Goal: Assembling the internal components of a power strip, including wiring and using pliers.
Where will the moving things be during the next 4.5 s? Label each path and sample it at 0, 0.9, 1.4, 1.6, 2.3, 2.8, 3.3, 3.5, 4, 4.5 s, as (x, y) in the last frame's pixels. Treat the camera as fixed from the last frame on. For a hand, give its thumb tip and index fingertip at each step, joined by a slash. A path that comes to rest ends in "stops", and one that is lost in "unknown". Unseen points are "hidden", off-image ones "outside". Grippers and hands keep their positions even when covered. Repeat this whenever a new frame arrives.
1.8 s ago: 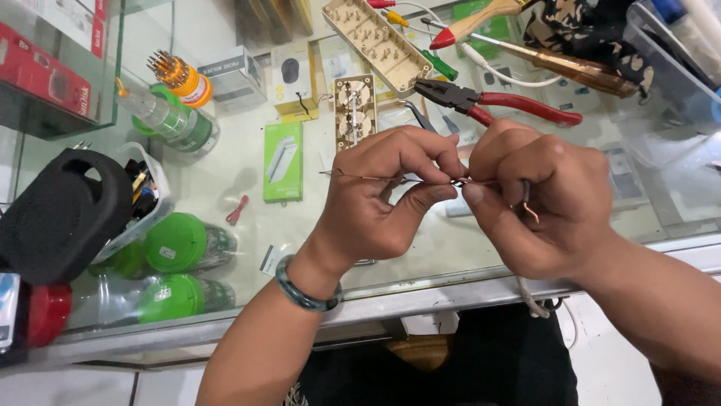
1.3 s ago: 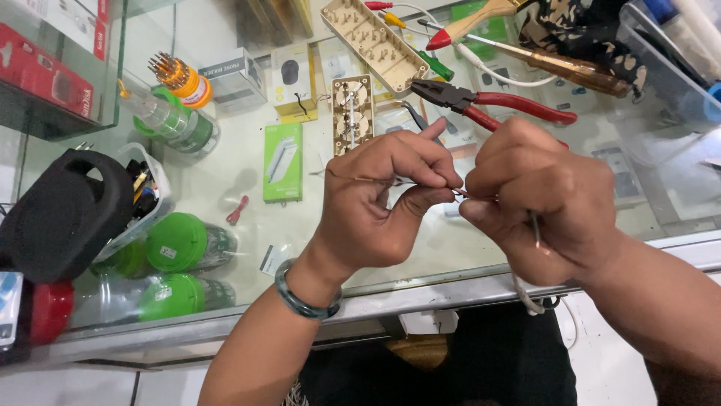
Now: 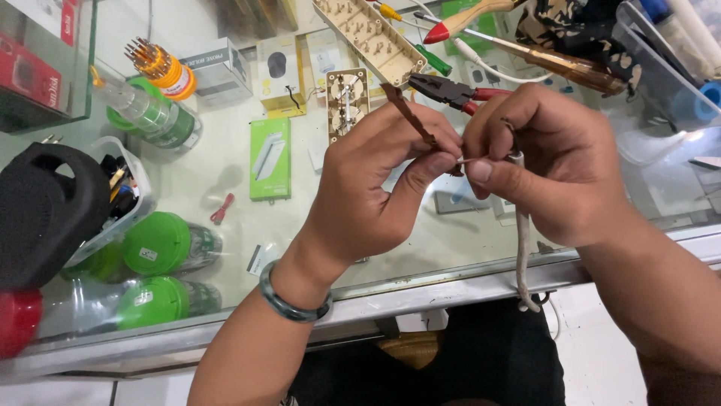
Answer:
copper contact strip: (420, 129) (414, 125) (419, 125) (419, 125) (415, 125) (417, 124) (427, 113) (422, 112) stops
white power cable with stripped wires: (523, 237) (520, 236) (516, 251) (515, 250) (513, 248) (512, 251) (517, 243) (516, 242) (520, 237) (515, 245)
left hand: (446, 150)/(457, 156) (440, 141)/(450, 148) (443, 145)/(450, 149) (440, 143)/(450, 149) (435, 141)/(448, 148) (437, 141)/(449, 152) (448, 147)/(448, 153) (444, 147)/(449, 155) (456, 154)/(457, 143) (447, 151)/(452, 161)
right hand: (471, 168)/(504, 158) (469, 155)/(491, 136) (463, 166)/(515, 143) (457, 165)/(515, 143) (458, 160)/(523, 146) (463, 160)/(525, 152) (466, 161)/(531, 147) (466, 166)/(524, 148) (471, 154)/(529, 136) (465, 162)/(525, 150)

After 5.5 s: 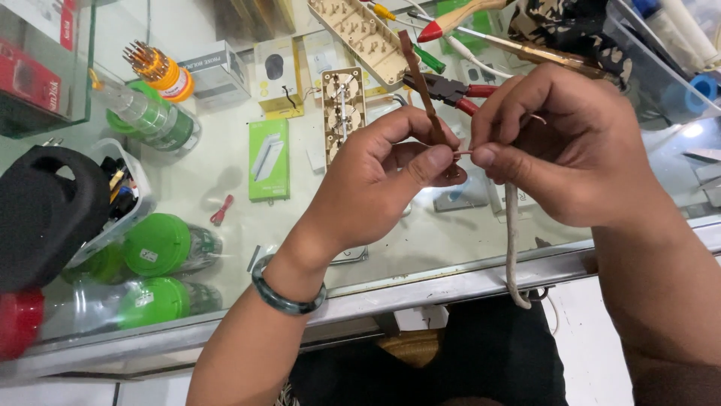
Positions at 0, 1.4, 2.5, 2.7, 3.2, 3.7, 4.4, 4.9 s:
copper contact strip: (429, 107) (432, 104) (430, 126) (434, 127) (431, 131) (421, 137) (459, 171) (459, 171)
left hand: (449, 157)/(454, 149) (445, 151)/(450, 145) (448, 148)/(449, 141) (451, 149)/(452, 141) (451, 155)/(452, 147) (443, 158)/(448, 151) (461, 153)/(446, 137) (457, 141)/(446, 148)
right hand: (476, 153)/(514, 141) (485, 156)/(482, 166) (469, 149)/(475, 156) (462, 148)/(472, 162) (458, 160)/(484, 183) (451, 155)/(471, 189) (464, 127)/(491, 166) (467, 128)/(492, 170)

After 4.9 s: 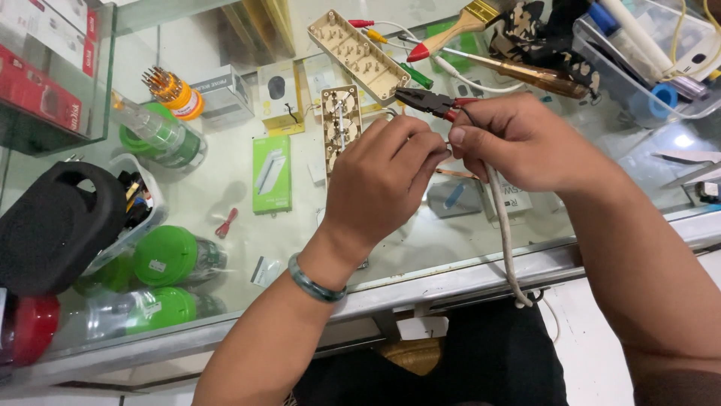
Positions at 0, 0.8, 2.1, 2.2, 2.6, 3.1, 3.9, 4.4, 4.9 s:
white power cable with stripped wires: (504, 223) (517, 233) (545, 238) (544, 237) (536, 235) (530, 246) (529, 240) (531, 226) (538, 229)
left hand: (442, 142)/(432, 149) (429, 165)/(435, 176) (447, 177)/(451, 188) (445, 183)/(446, 182) (435, 153)/(443, 145) (431, 147)/(436, 143) (441, 146)/(437, 150) (419, 181)/(448, 159) (404, 150)/(421, 144)
right hand: (452, 132)/(476, 169) (458, 163)/(458, 180) (451, 180)/(448, 198) (457, 169)/(457, 183) (461, 142)/(465, 144) (448, 150)/(451, 148) (456, 152)/(453, 153) (477, 118)/(477, 124) (466, 122)/(471, 131)

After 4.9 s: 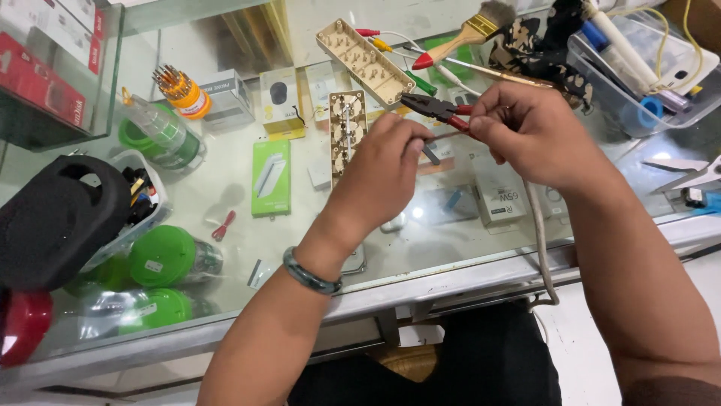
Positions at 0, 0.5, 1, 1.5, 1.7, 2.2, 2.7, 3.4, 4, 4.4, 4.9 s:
white power cable with stripped wires: (539, 226) (531, 235) (509, 225) (470, 219) (462, 225) (436, 258) (422, 251) (393, 252) (391, 256) stops
red-handled pliers: (451, 112) (451, 112) (451, 112) (451, 112) (456, 112) (456, 113) (476, 52) (436, 134) (453, 158) (466, 176) (461, 147)
left hand: (410, 149)/(427, 144) (473, 164)/(461, 147) (475, 163)/(470, 130) (451, 147)/(469, 141) (437, 139)/(453, 118) (439, 149)/(461, 162) (410, 125)/(434, 139) (386, 117)/(393, 155) (418, 152)/(401, 191) (428, 168)/(421, 202) (420, 150)/(402, 195)
right hand: (471, 124)/(476, 132) (452, 129)/(451, 127) (429, 144)/(431, 143) (509, 101)/(501, 95) (488, 126)/(496, 125) (471, 131)/(478, 129) (487, 85)/(485, 105) (465, 159)/(441, 181) (481, 204)/(502, 207) (469, 223)/(504, 213) (463, 180)/(451, 190)

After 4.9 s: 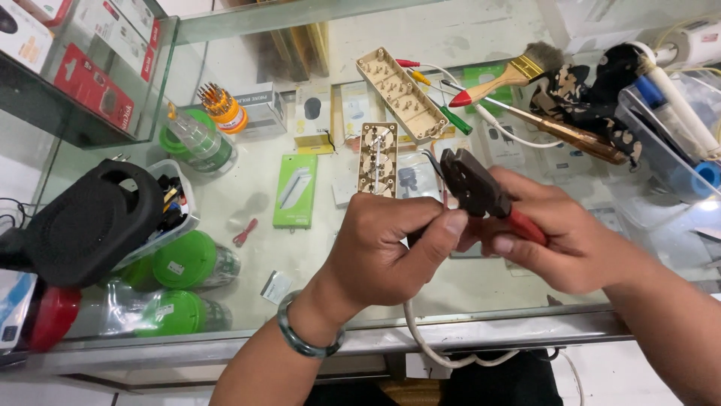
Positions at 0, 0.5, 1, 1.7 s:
white power cable with stripped wires: (413, 327) (407, 327) (402, 330) (391, 336)
red-handled pliers: (496, 209) (502, 183) (505, 194) (491, 204)
left hand: (455, 219)/(430, 257) (444, 207)/(389, 248) (447, 220)/(394, 257) (435, 224)/(394, 254)
right hand: (494, 243)/(480, 249) (524, 196)/(510, 189) (541, 212)/(524, 201) (536, 219)/(529, 225)

